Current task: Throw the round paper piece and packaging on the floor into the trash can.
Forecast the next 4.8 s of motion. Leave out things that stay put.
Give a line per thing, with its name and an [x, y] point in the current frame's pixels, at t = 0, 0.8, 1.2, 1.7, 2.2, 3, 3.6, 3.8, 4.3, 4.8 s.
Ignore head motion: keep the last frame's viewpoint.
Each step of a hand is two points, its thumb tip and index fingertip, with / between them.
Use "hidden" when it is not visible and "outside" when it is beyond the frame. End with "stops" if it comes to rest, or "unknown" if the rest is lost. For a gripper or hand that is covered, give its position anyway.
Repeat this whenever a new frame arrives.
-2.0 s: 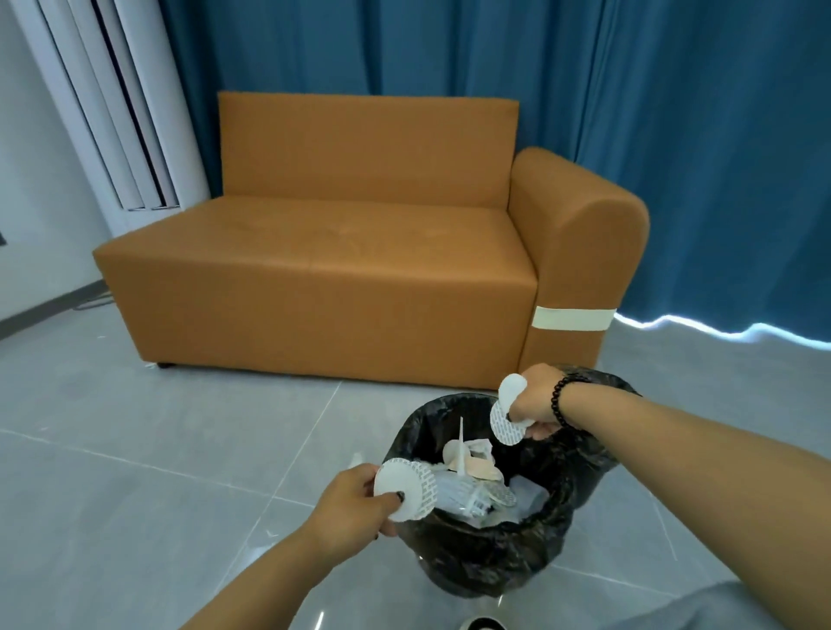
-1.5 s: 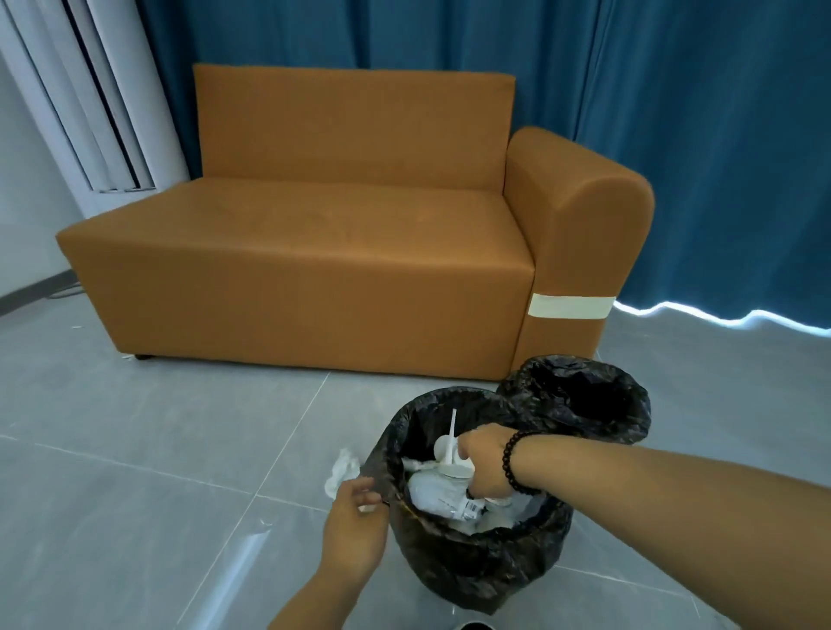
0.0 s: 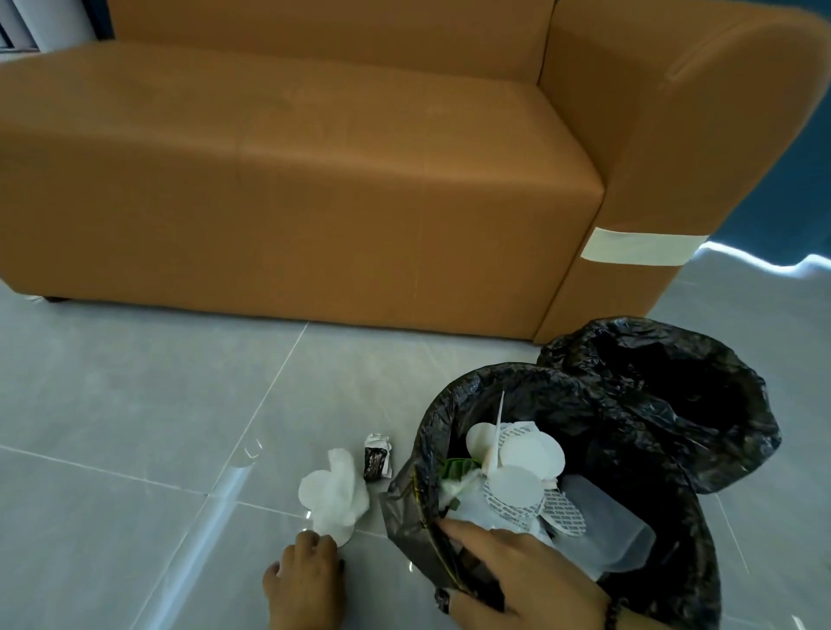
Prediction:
crumpled white tissue: [339, 498] [354, 526] [400, 482] [496, 475] [468, 483] stops
round paper pieces with a small strip: [314, 490] [314, 490] [321, 503] [331, 521] [332, 526] [324, 568] [336, 576] [341, 573] [347, 574] [356, 576]
left hand: [352, 579]/[340, 560] [356, 573]/[334, 515] [369, 503]/[397, 449] [325, 527]/[320, 503] [332, 522]/[309, 514] [288, 562]/[292, 552] [301, 595]/[307, 579] [328, 598]/[317, 579] [321, 596]/[310, 593] [353, 585]/[351, 600]
right hand: [436, 569]/[418, 503] [433, 599]/[420, 528] [436, 559]/[464, 415] [502, 513]/[512, 434] [473, 596]/[450, 508] [474, 590]/[449, 521] [483, 579]/[470, 490] [479, 572]/[471, 493] [476, 579]/[464, 512] [505, 615]/[524, 627]

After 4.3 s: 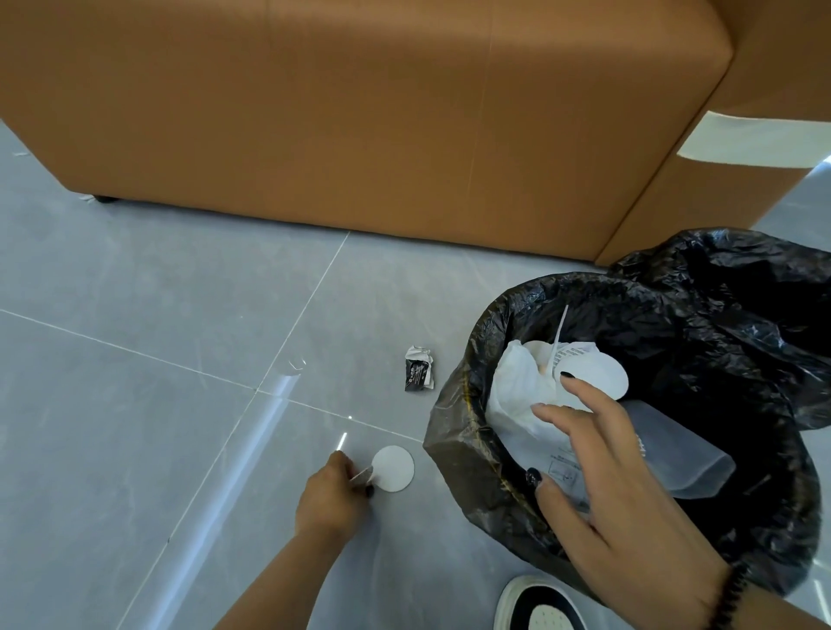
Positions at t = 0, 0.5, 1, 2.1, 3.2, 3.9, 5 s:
round paper pieces with a small strip: [386, 470] [394, 473] [392, 473] [540, 359] stops
small black and silver wrapper: [419, 369] [419, 369] [419, 369] [419, 369] [421, 318] hidden hidden
black-lined trash can with paper waste: [623, 429] [631, 420] [631, 420] [650, 428] [650, 428] [659, 469] outside
left hand: [362, 486]/[352, 482] [392, 480]/[391, 492] [400, 484]/[379, 460] [412, 335]/[411, 322] [405, 372]/[417, 329] [528, 476]/[557, 440] unknown
right hand: [530, 483]/[520, 418] [558, 521]/[576, 534] [564, 520]/[560, 509] [647, 490]/[633, 485] [622, 505]/[614, 501] [694, 504]/[681, 504] unknown

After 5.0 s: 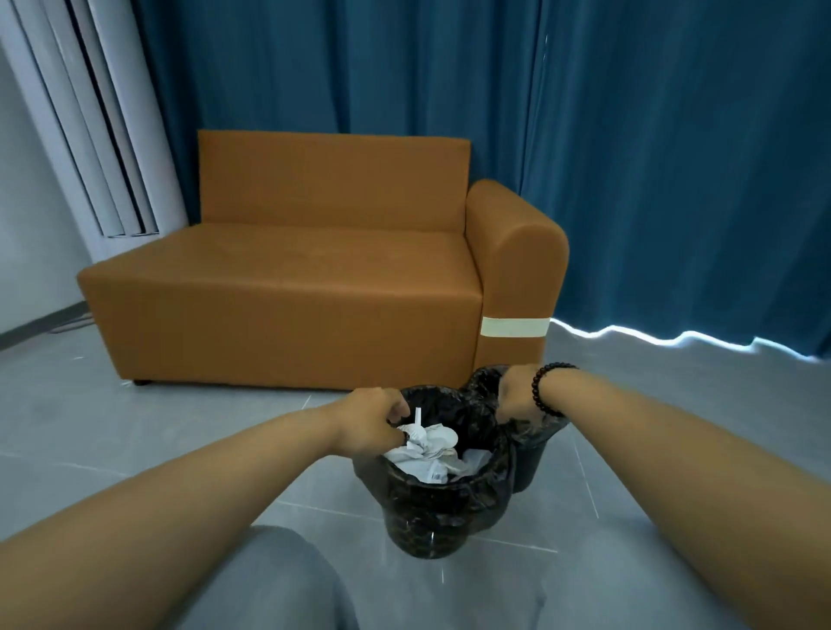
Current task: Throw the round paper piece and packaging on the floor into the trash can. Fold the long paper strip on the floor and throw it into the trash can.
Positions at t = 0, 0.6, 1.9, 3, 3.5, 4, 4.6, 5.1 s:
black-lined trash can with paper waste: [435, 465] [434, 455] [539, 459] stops
left hand: [402, 431]/[407, 412] [398, 426]/[386, 406] [512, 442]/[476, 399] [820, 597]/[792, 525] outside/[807, 622] outside/[778, 613] outside/[821, 615] outside/[755, 622]
right hand: [496, 416]/[518, 421] [542, 409]/[555, 425] [615, 454]/[625, 434] outside outside outside outside outside

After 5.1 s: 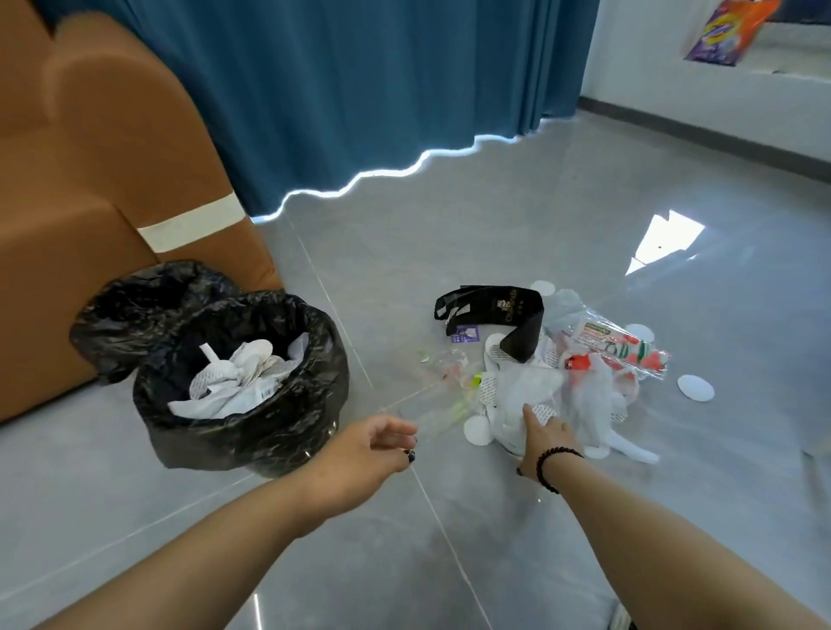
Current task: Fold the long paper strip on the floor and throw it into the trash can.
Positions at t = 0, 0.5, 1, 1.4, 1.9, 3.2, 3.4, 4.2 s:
long white paper strip with handles: [523, 405] [503, 469] [479, 539] [488, 522] [445, 476] [397, 310] [383, 310] [321, 292]
left hand: [403, 458]/[418, 432] [406, 444]/[421, 425] [366, 447]/[383, 424] [382, 466]/[398, 439] [373, 433]/[389, 413] [363, 347]/[356, 268] [346, 335]/[337, 237] [268, 301]/[259, 256]
right hand: [526, 467]/[529, 408] [494, 494]/[511, 454] [467, 464]/[483, 446] [450, 580]/[478, 532] [436, 473]/[448, 471] [413, 299]/[397, 302] [398, 294]/[380, 298] [424, 430]/[421, 419]

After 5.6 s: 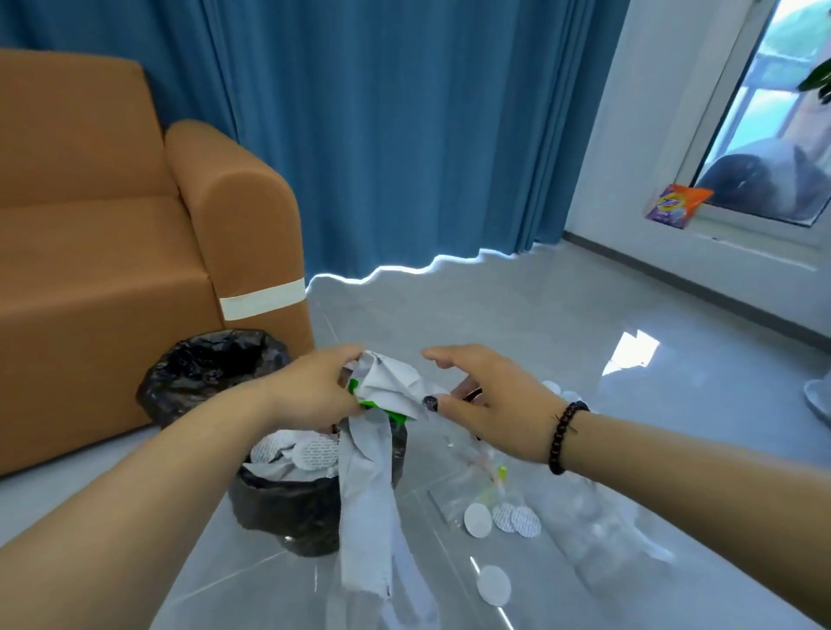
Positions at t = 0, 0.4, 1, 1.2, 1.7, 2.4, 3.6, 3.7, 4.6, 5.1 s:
long white paper strip with handles: [380, 409] [509, 403] [530, 465] [532, 467] [539, 445] [531, 461] [520, 460] [525, 462] [528, 462] [531, 437]
left hand: [373, 403]/[385, 375] [483, 408]/[500, 362] [528, 398]/[529, 411] [522, 408]/[539, 421] [521, 418]/[521, 382] [517, 392]/[528, 409] [523, 443]/[507, 408] [524, 452]/[507, 414] [517, 419]/[515, 424] [523, 424]/[524, 422]
right hand: [426, 398]/[417, 353] [552, 417]/[531, 349] [558, 413]/[537, 390] [551, 401]/[535, 378] [568, 443]/[536, 376] [565, 430]/[539, 381] [542, 443]/[538, 423] [544, 468]/[543, 429] [558, 446]/[525, 402] [555, 441]/[544, 394]

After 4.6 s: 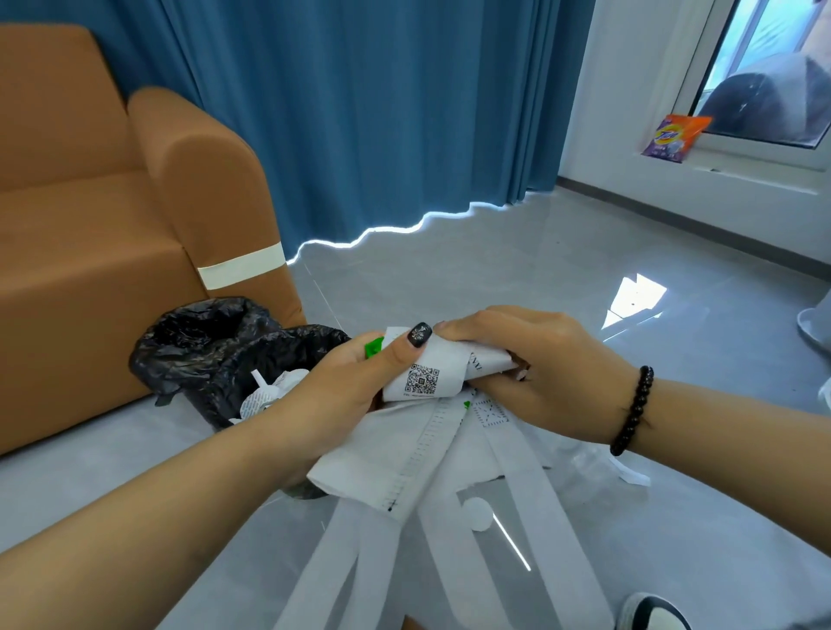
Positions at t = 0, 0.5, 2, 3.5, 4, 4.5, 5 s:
black-lined trash can with paper waste: [279, 390] [279, 390] [279, 390] [279, 390] [300, 406] [304, 453] [267, 433]
long white paper strip with handles: [439, 383] [439, 360] [429, 370] [445, 370] [462, 377] [435, 397] [333, 400]
left hand: [418, 341]/[435, 352] [423, 346]/[439, 349] [410, 343]/[442, 368] [338, 402]/[327, 382] [322, 438]/[322, 426] [335, 509]/[351, 470] [338, 493]/[355, 478]
right hand: [468, 367]/[435, 328] [460, 361]/[453, 320] [449, 371]/[442, 326] [470, 368]/[458, 337] [485, 372]/[471, 343] [451, 382]/[435, 351] [346, 390]/[352, 372]

